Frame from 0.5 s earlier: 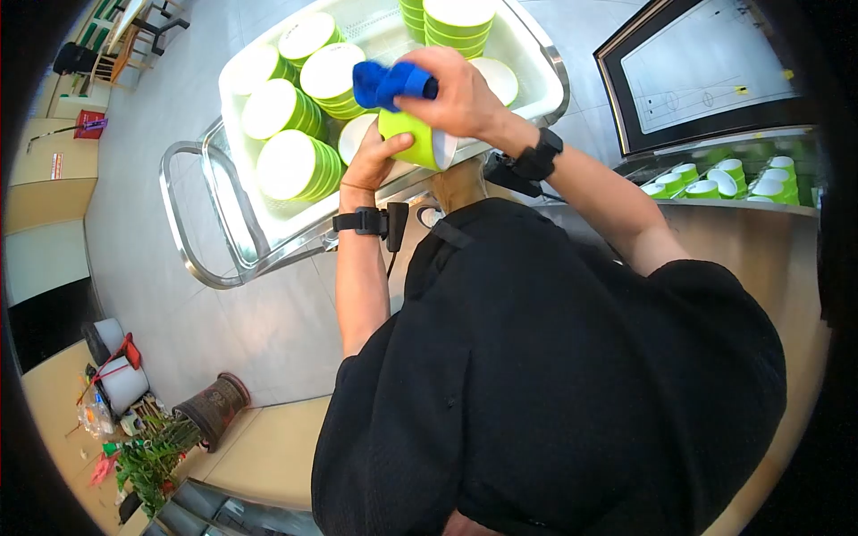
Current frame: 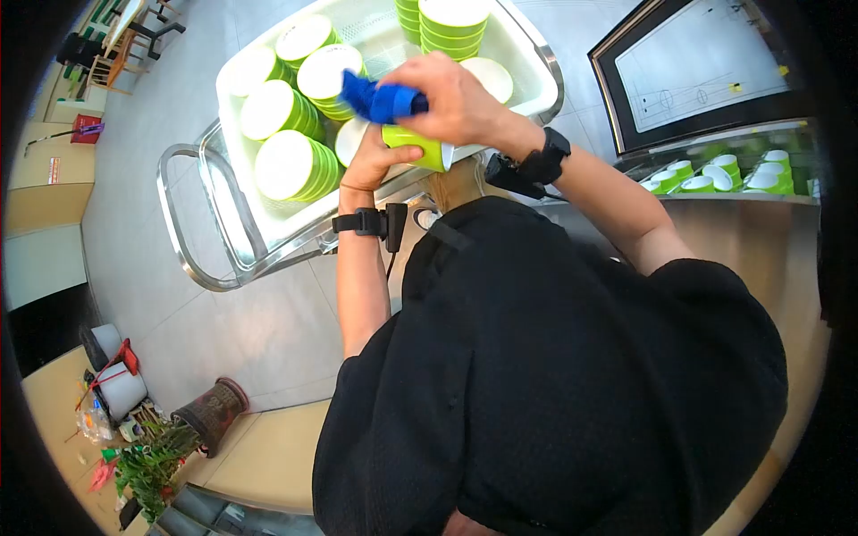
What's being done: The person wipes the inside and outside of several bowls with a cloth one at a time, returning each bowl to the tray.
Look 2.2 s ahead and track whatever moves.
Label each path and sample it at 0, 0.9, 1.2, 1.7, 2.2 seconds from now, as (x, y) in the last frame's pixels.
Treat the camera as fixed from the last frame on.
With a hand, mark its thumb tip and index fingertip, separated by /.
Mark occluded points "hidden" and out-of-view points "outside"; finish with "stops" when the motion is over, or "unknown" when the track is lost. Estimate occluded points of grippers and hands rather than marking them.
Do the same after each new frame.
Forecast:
green bowl with white interior: (417, 145) (420, 126) (421, 126) (423, 124) (419, 142)
blue cloth: (382, 99) (386, 82) (385, 123) (389, 80) (394, 94)
right hand: (404, 113)/(390, 84) (409, 80)/(408, 61) (412, 125)/(395, 96) (417, 88)/(407, 62) (409, 103)/(405, 68)

